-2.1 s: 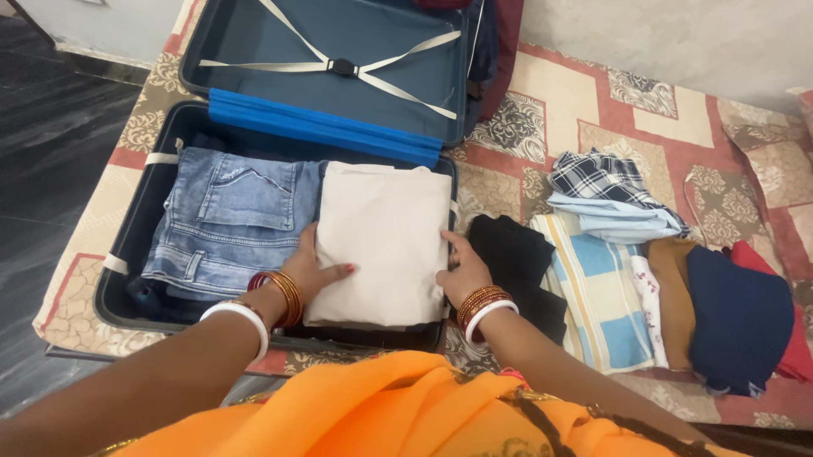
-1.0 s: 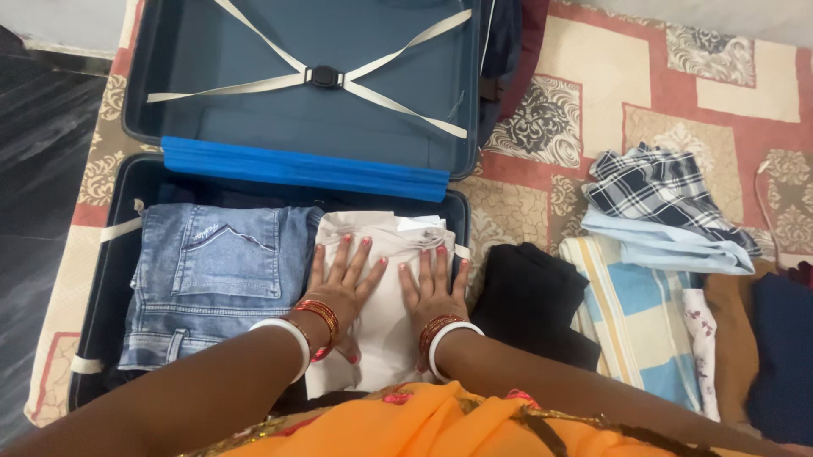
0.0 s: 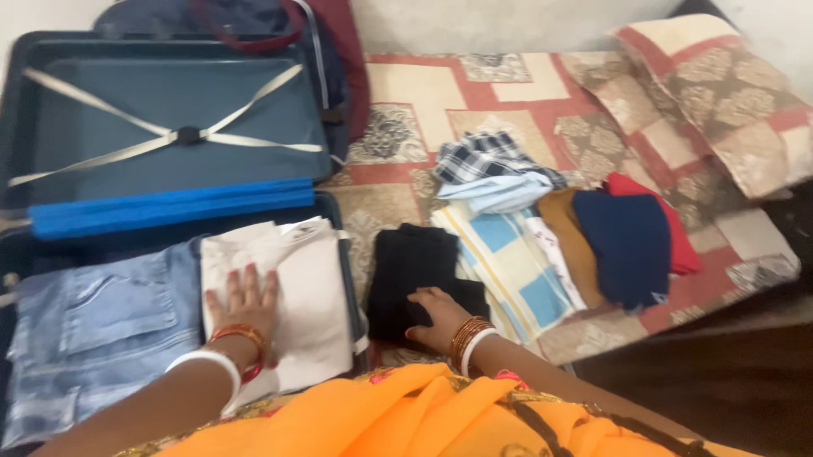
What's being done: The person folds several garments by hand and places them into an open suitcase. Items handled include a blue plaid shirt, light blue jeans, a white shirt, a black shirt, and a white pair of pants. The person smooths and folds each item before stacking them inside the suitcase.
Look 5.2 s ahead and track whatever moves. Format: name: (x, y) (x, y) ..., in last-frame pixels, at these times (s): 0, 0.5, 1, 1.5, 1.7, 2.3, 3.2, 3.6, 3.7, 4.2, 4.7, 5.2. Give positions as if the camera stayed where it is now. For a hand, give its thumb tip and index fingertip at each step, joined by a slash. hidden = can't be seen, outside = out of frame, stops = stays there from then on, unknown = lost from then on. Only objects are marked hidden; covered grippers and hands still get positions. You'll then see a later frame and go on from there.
folded white pants: (282, 305) (366, 303) stops
blue plaid shirt: (489, 159) (489, 159) (481, 182) (459, 200) (473, 190) (429, 229) (500, 199) (584, 176) (545, 248) (525, 256) (544, 242) (523, 262)
left hand: (272, 369)/(270, 270) (278, 265)/(263, 261) (466, 278)/(445, 253) (455, 267)/(430, 240) (460, 246)/(435, 222) (372, 252)/(371, 248) (487, 194)/(490, 160) (492, 212)/(488, 195) (465, 257)/(461, 255) (472, 265)/(465, 262) (491, 227)/(472, 226) (457, 228)/(451, 233)
right hand: (410, 333)/(410, 296) (471, 305)/(473, 287) (525, 194)/(524, 193) (516, 214)/(518, 229) (520, 186)/(521, 186) (452, 297)/(435, 282) (544, 190)/(538, 183) (641, 194)/(642, 185) (598, 252)/(590, 252) (564, 265)/(561, 267) (521, 259)/(511, 258) (579, 258)/(592, 280)

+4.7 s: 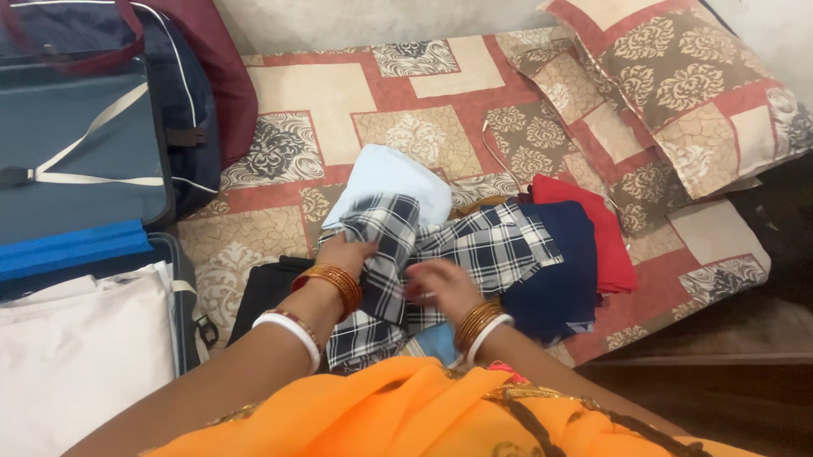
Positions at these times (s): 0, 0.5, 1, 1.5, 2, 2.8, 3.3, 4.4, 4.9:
blue plaid shirt: (438, 256) (407, 282) (374, 287) (342, 315) (281, 315) (265, 318) (269, 317) (241, 336) (272, 317)
left hand: (377, 242)/(366, 239) (291, 257)/(301, 258) (223, 270)/(165, 232) (145, 256)/(178, 270) (77, 314)/(83, 319) (41, 347)/outside (65, 346)/(21, 353) outside (44, 341)/(25, 342)
right hand: (426, 274)/(420, 271) (514, 263)/(534, 287) (514, 248)/(519, 258) (271, 312)/(258, 283) (302, 325)/(292, 321) (434, 303)/(436, 268) (456, 311)/(458, 288) (424, 301)/(435, 281) (425, 295)/(429, 276)

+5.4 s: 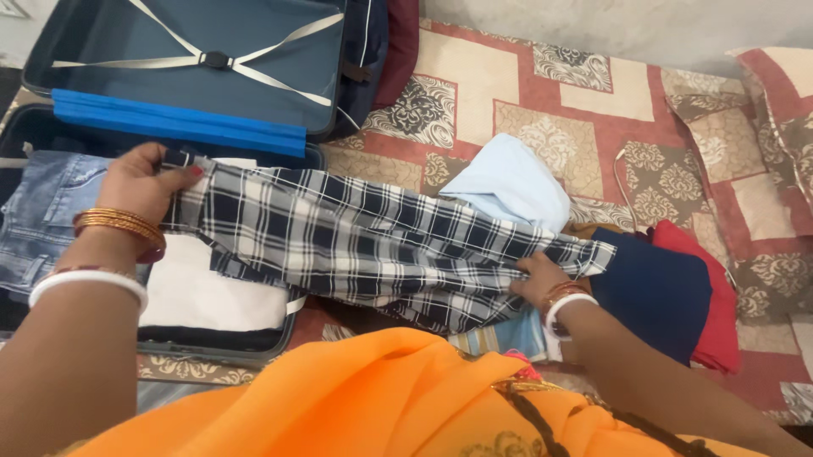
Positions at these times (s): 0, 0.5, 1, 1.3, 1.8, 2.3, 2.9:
blue plaid shirt: (381, 248) (413, 265) (415, 272) (400, 274) (389, 287) (402, 283) (412, 279)
left hand: (199, 171)/(194, 164) (283, 173)/(276, 168) (307, 161)/(301, 155) (309, 144)/(302, 138) (274, 194)/(274, 190) (273, 196)/(256, 183) (271, 196)/(254, 186)
right hand: (512, 287)/(520, 267) (557, 364)/(560, 341) (550, 353)/(552, 323) (492, 337)/(507, 302) (503, 402)/(503, 382) (503, 362)/(524, 350) (512, 358)/(522, 346)

